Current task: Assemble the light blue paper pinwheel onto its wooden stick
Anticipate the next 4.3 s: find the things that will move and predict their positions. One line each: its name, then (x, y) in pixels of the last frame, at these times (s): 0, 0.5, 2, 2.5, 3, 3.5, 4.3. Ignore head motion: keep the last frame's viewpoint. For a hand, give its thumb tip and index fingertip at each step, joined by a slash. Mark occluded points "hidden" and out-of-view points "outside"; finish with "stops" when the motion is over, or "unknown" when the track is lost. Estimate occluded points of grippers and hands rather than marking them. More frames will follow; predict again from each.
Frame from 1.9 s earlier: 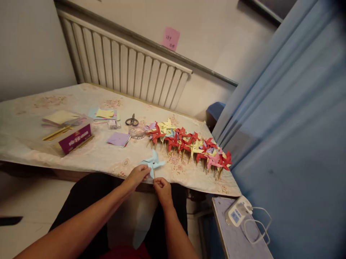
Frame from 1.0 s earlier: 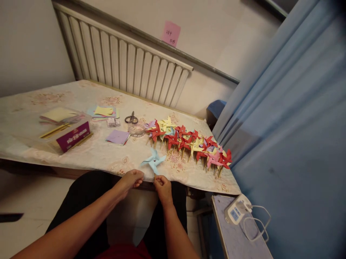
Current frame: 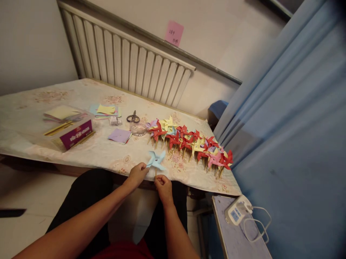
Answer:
left hand: (149, 168)/(146, 172) (149, 166)/(147, 167) (156, 168)/(151, 171) (154, 170)/(150, 172) (146, 163)/(144, 164) (148, 168)/(145, 171) (151, 165)/(147, 169)

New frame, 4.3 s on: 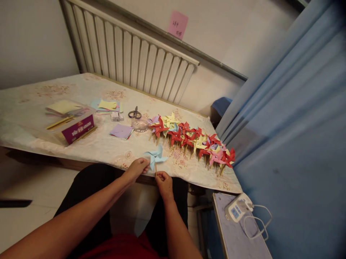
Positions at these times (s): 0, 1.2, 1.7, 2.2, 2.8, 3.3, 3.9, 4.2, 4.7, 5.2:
left hand: (152, 161)/(148, 165) (155, 166)/(151, 169) (147, 161)/(145, 161) (148, 162)/(145, 164) (147, 163)/(145, 165) (147, 165)/(145, 168) (148, 166)/(145, 168) (148, 166)/(145, 169) (156, 169)/(152, 170) (156, 168)/(151, 169)

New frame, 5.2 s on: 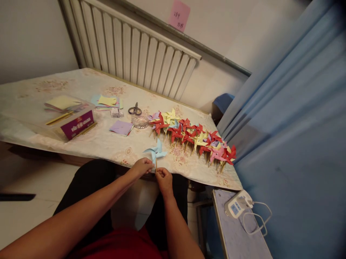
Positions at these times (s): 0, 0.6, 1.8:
left hand: (156, 164)/(151, 165) (156, 159)/(151, 163) (140, 147)/(138, 150)

